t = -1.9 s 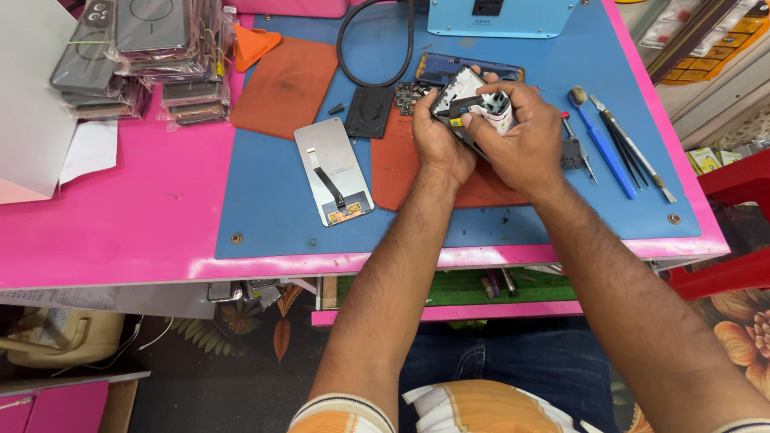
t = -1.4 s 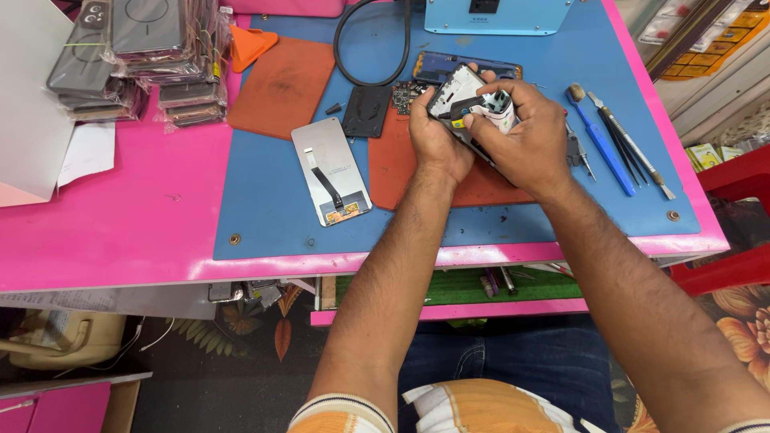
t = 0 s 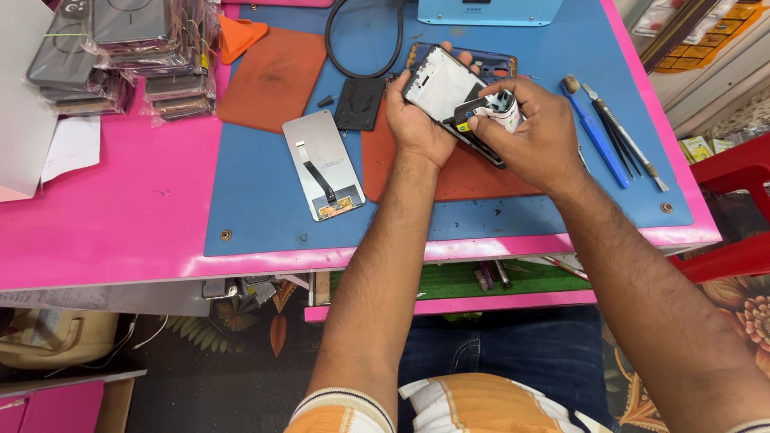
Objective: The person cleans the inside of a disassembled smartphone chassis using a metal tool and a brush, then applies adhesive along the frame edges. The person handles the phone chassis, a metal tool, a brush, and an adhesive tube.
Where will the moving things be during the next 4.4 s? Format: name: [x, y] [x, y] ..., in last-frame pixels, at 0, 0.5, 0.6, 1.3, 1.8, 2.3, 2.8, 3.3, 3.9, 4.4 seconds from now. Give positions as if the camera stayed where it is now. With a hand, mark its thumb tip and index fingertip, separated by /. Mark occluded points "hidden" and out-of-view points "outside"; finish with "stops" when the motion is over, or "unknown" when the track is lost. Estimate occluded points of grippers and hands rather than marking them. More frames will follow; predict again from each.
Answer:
adhesive tube with yellow label: [490, 112] [494, 118] [495, 118] [501, 122] [510, 124] [518, 128] [526, 131] [530, 132] [533, 132] [541, 129]
left hand: [405, 73]/[447, 47] [395, 73]/[435, 41] [395, 73]/[434, 41] [385, 71]/[422, 38] [380, 72]/[416, 37] [377, 74]/[412, 38] stops
right hand: [475, 120]/[486, 97] [480, 128]/[491, 103] [481, 128]/[491, 104] [489, 131]/[496, 105] [496, 134]/[502, 113] [505, 137]/[512, 115] [513, 141]/[519, 120] [519, 143]/[526, 121] [521, 144]/[527, 123] [529, 139]/[537, 119]

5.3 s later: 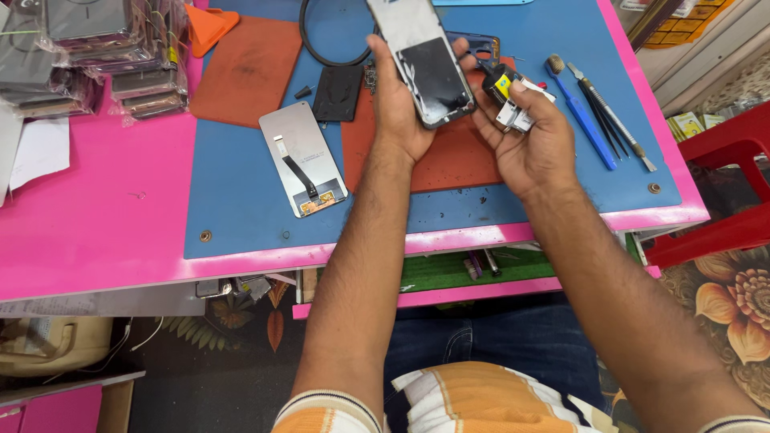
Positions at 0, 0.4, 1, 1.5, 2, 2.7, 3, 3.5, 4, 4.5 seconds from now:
black and silver phone chassis: [421, 55] [434, 56] [439, 59] [438, 59] [439, 60] [434, 59] [420, 57] stops
adhesive tube with yellow label: [511, 99] [524, 110] [482, 129] [479, 127] [485, 111] [515, 96] [529, 116] [528, 119] [526, 119] [520, 122]
left hand: [365, 43]/[441, 30] [387, 31]/[459, 33] [390, 35]/[463, 38] [390, 32]/[464, 38] [391, 34]/[461, 35] [383, 33]/[459, 30] [375, 38]/[442, 28] [375, 44]/[447, 25] stops
right hand: [518, 87]/[506, 77] [511, 111]/[524, 90] [466, 136]/[477, 114] [465, 134]/[472, 111] [470, 124]/[473, 100] [501, 107]/[510, 84] [517, 119]/[530, 99] [513, 124]/[531, 104] [510, 123]/[528, 103] [505, 125]/[521, 106]

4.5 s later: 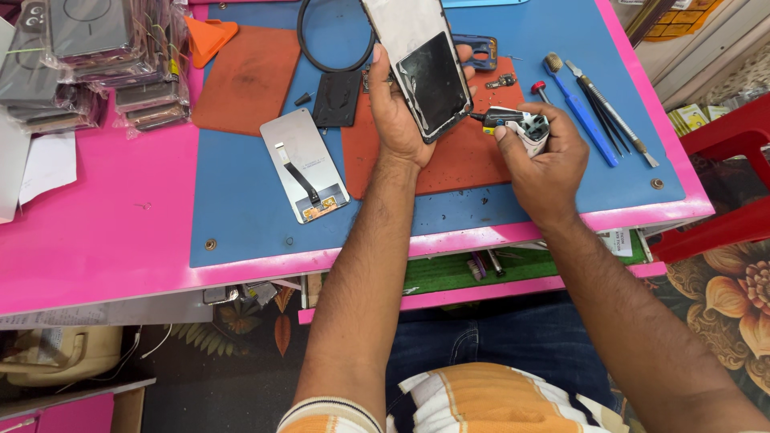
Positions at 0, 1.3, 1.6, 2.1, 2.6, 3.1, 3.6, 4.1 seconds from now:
black and silver phone chassis: [419, 65] [419, 66] [422, 66] [422, 58] [428, 99] [443, 172] [449, 169] [449, 169]
adhesive tube with yellow label: [519, 125] [498, 138] [498, 139] [582, 116] [588, 127] [630, 120] [537, 111] [413, 61]
left hand: [373, 52]/[444, 34] [373, 51]/[445, 35] [374, 52]/[447, 34] [375, 50]/[450, 33] [388, 51]/[437, 76] [466, 113]/[450, 153] [526, 123]/[502, 87] [416, 36]/[406, 24]
right hand: [504, 128]/[519, 109] [484, 142]/[496, 124] [484, 145]/[497, 123] [567, 115]/[588, 95] [595, 129]/[624, 131] [647, 123]/[670, 110] [542, 112]/[561, 94] [545, 90]/[553, 69]

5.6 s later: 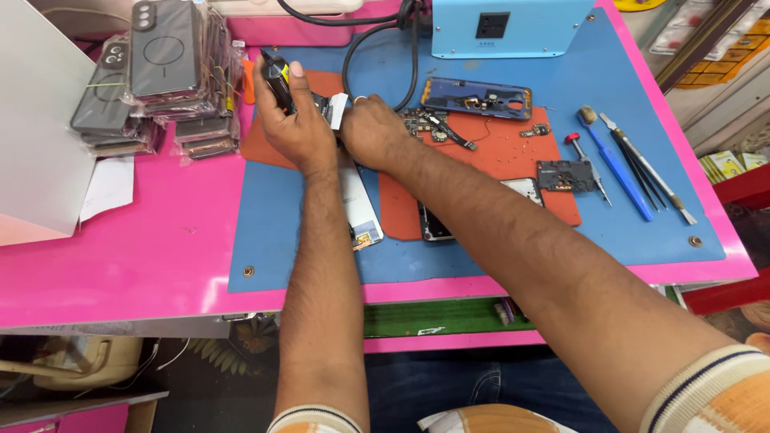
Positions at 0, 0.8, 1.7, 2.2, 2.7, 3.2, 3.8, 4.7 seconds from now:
adhesive tube with yellow label: [292, 91] [460, 126] [454, 125] [451, 128] [365, 72] [391, 68] [384, 74] [379, 90]
small black tube cap: hidden [518, 62] [496, 73] [471, 97] [350, 33] hidden hidden [339, 89]
left hand: [295, 71]/[264, 58] [488, 127]/[478, 90] [479, 127]/[467, 88] [479, 123]/[464, 87] [365, 58]/[346, 44] [390, 69]/[375, 53] [396, 97]/[374, 100] [359, 165]/[296, 142]
right hand: [348, 133]/[352, 130] [525, 56]/[520, 45] [501, 74]/[499, 61] [478, 93]/[477, 87] [634, 126]/[644, 117] [649, 131]/[657, 124] [658, 126]/[666, 120] [652, 128]/[660, 122]

